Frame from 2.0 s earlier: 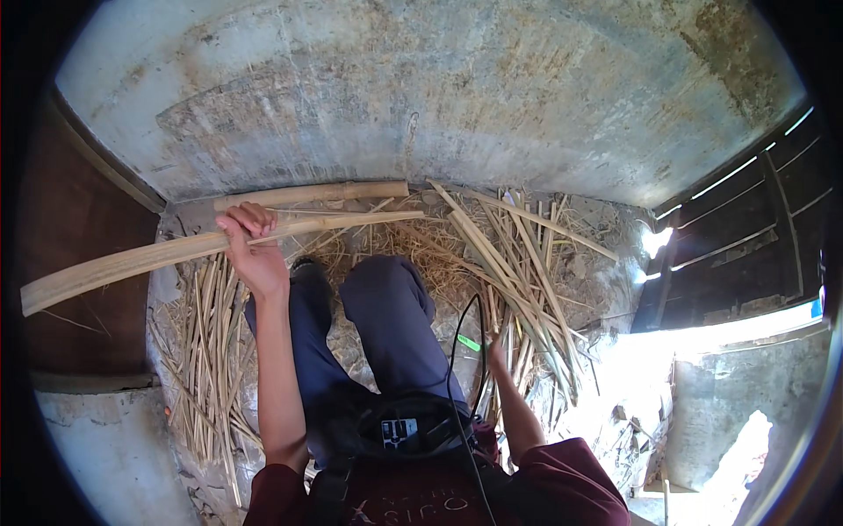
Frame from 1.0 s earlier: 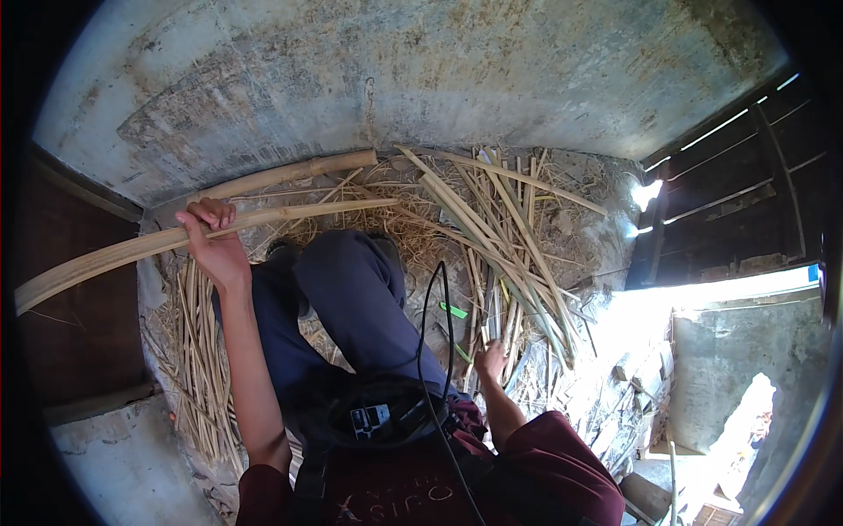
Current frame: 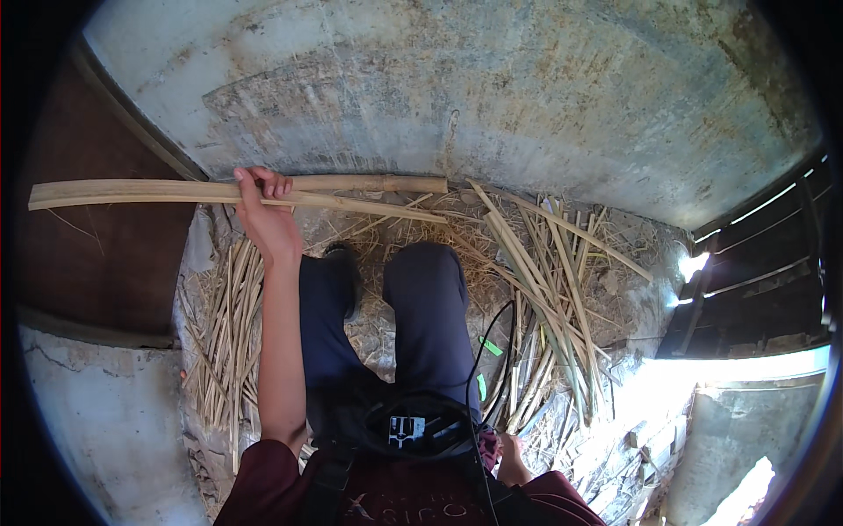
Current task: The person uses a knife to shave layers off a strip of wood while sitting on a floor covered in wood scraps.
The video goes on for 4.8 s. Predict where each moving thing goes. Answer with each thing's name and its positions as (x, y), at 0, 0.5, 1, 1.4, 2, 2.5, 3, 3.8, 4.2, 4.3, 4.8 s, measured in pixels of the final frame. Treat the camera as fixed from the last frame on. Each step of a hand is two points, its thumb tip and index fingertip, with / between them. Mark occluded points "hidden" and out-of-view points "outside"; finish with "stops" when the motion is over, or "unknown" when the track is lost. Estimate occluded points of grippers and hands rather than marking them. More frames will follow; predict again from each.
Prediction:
long bamboo strip: (244, 195) (248, 202) (242, 197) (247, 168) (225, 161) (215, 173) (201, 201) (211, 182) stops
machete: (512, 394) (515, 401) (535, 373) (557, 337) (607, 231) (345, 198) (327, 225) (373, 205) (357, 181) (376, 172) (596, 238)
left hand: (233, 172)/(263, 182) (243, 176)/(270, 184) (251, 176)/(277, 187) (276, 156)/(294, 160) (218, 154)/(247, 151) (187, 174)/(219, 158) (186, 206)/(219, 192) (182, 184)/(217, 178) (181, 184)/(216, 174) (184, 179)/(218, 174) (189, 177)/(224, 177)
right hand: (500, 436)/(519, 442) (500, 450)/(507, 446) (496, 449)/(499, 443) (570, 452)/(574, 441) (630, 283)/(642, 286) (352, 234)/(365, 253) (344, 273)/(358, 286) (366, 234)/(386, 233) (389, 232)/(402, 226) (408, 226)/(423, 210) (580, 316)/(586, 305)

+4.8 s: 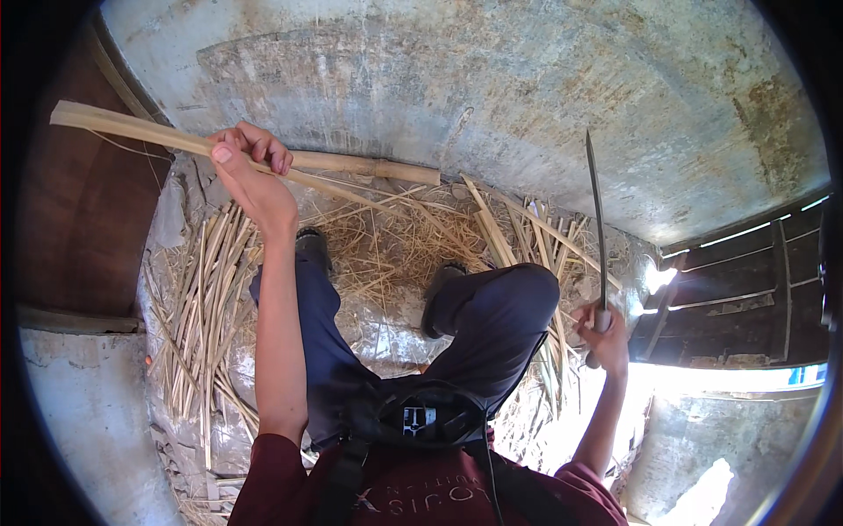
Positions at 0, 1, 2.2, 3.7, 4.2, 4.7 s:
long bamboo strip: (240, 155) (248, 160) (230, 168) (220, 225) stops
machete: (602, 256) (590, 270) (499, 242) (324, 213) (321, 207) (353, 202)
left hand: (207, 145)/(244, 149) (217, 143)/(249, 149) (218, 163)/(249, 165) (202, 232)/(227, 222) (201, 230)/(228, 221) (209, 224)/(240, 218)
right hand: (580, 324)/(587, 315) (551, 337)/(559, 335) (501, 276)/(500, 271) (355, 250)/(369, 249) (362, 246)/(374, 243) (384, 238)/(391, 235)

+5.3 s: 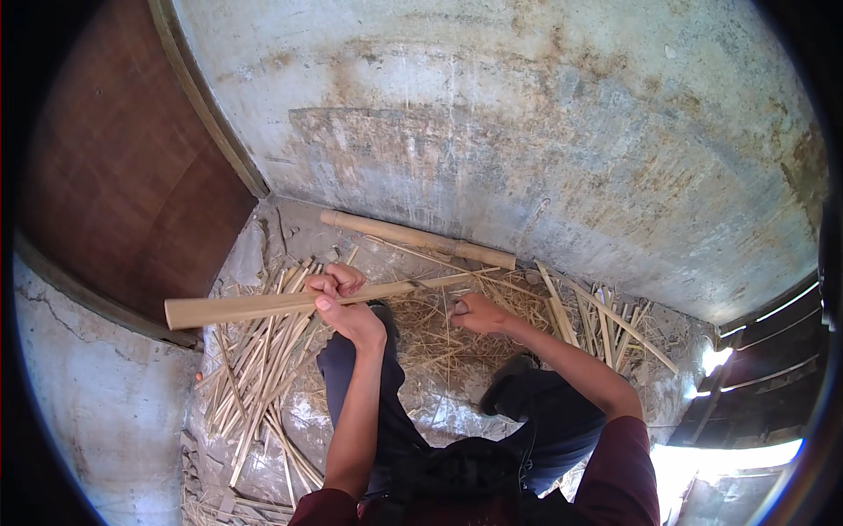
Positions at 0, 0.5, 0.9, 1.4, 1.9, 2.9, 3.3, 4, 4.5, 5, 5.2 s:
long bamboo strip: (329, 299) (328, 299) (317, 310) (324, 301) (263, 295) (308, 276) (314, 273) (321, 280) (319, 284) (321, 292) (322, 297)
machete: (428, 289) (438, 289) (435, 271) (525, 232) (524, 184) (407, 276) (404, 278) (413, 280) (391, 276) (392, 276) (421, 282)
left hand: (312, 297)/(333, 294) (304, 280)/(330, 298) (187, 321)/(228, 338) (137, 379)/(166, 387) (213, 287)/(256, 309) (277, 259)/(316, 276) (292, 250)/(322, 272) (300, 257)/(330, 279) (297, 262)/(326, 282) (303, 268)/(330, 290) (302, 272)/(328, 293)
right hand: (456, 323)/(464, 323) (464, 321)/(474, 321) (470, 320)/(475, 310) (535, 280)/(541, 274) (536, 263)/(541, 266) (434, 324)/(446, 332) (431, 322)/(440, 328) (434, 323)/(440, 328) (428, 321)/(430, 322) (426, 322)/(432, 323) (435, 321)/(441, 323)

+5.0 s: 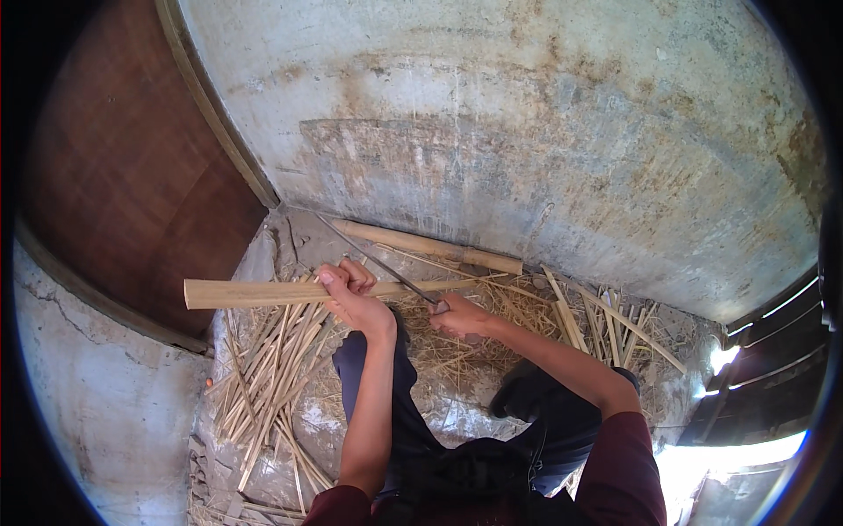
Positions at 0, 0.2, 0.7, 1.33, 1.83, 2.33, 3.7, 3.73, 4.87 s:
machete: (402, 280) (429, 286) (429, 290) (418, 279) (412, 281) (408, 279) (417, 274) (417, 276) (438, 282)
left hand: (320, 268)/(344, 289) (318, 272)/(342, 292) (307, 266)/(340, 285) (319, 260)/(349, 280) (326, 259)/(353, 283) (324, 263)/(347, 285) (335, 254)/(358, 277) (335, 253)/(359, 277) (341, 258)/(365, 281)
right hand: (435, 324)/(441, 325) (443, 323)/(449, 325) (439, 325)/(443, 328) (447, 325)/(450, 326) (445, 325)/(450, 324) (439, 323)/(447, 323) (452, 325)/(457, 327) stops

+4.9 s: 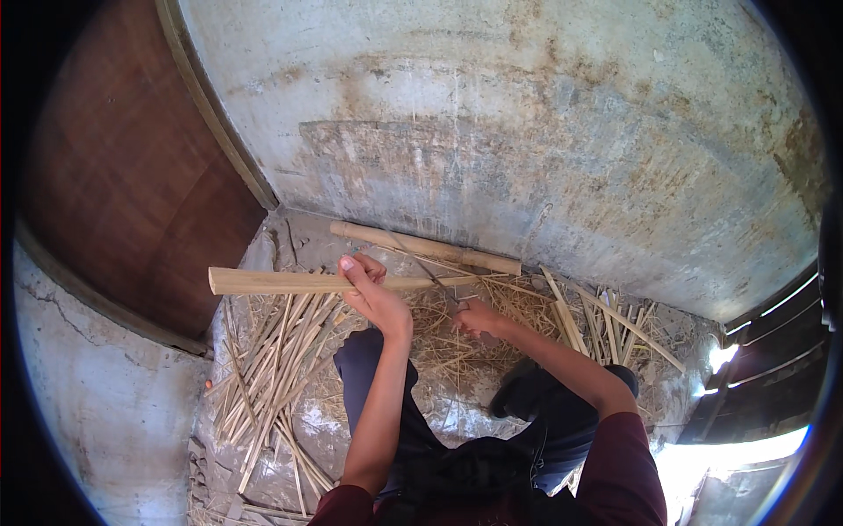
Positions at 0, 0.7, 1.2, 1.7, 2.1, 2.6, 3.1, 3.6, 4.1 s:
long bamboo strip: (348, 283) (345, 276) (339, 280) (340, 276) (332, 274) (336, 273) (336, 278) (350, 280) (348, 281)
machete: (437, 283) (446, 280) (432, 282) (432, 280) (424, 287) (428, 282) (419, 281) (517, 276) (623, 387)
left hand: (342, 258)/(366, 281) (338, 252)/(360, 279) (331, 254)/(349, 281) (328, 253)/(352, 273) (306, 255)/(335, 266) (317, 255)/(344, 267) (319, 258)/(347, 274) (324, 258)/(350, 275) (317, 262)/(343, 279)
right hand: (454, 323)/(461, 325) (459, 321)/(464, 318) (451, 325)/(455, 326) (452, 322)/(457, 320) (438, 325)/(443, 324) (446, 320)/(449, 323) (449, 323)/(452, 326) (528, 294)/(533, 294) (612, 400)/(618, 403)

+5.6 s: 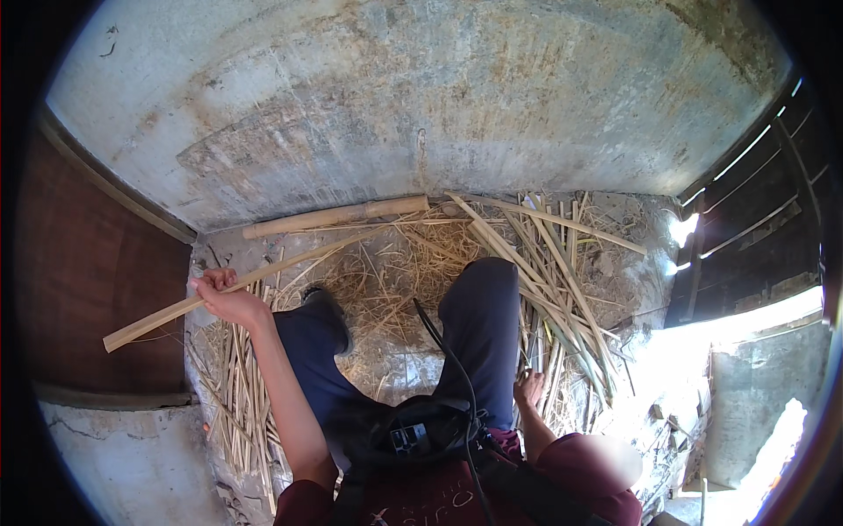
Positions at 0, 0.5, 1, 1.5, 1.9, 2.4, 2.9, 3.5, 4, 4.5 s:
long bamboo strip: (240, 283) (246, 275) (244, 280) (243, 278) (241, 275) (231, 274) (225, 289) (263, 253) (293, 264) (311, 276)
small green-handled knife: hidden hidden hidden hidden hidden hidden hidden (495, 139) (365, 156) (337, 184)
left hand: (193, 276)/(217, 285) (191, 281)/(218, 285) (192, 279)/(217, 286) (195, 272)/(221, 279) (194, 272)/(216, 278) (198, 261)/(211, 250) (188, 273)/(200, 259) (151, 342)/(152, 317) (186, 360)/(203, 339) (280, 332)/(235, 297)
right hand: (518, 379)/(530, 371) (505, 356)/(507, 353) (503, 389)/(504, 389) (503, 385)/(504, 389) (496, 384)/(500, 389) (503, 382)/(504, 390) (517, 387)/(525, 395) (465, 203)/(475, 156) (369, 225)/(377, 178) (352, 241)/(342, 197)

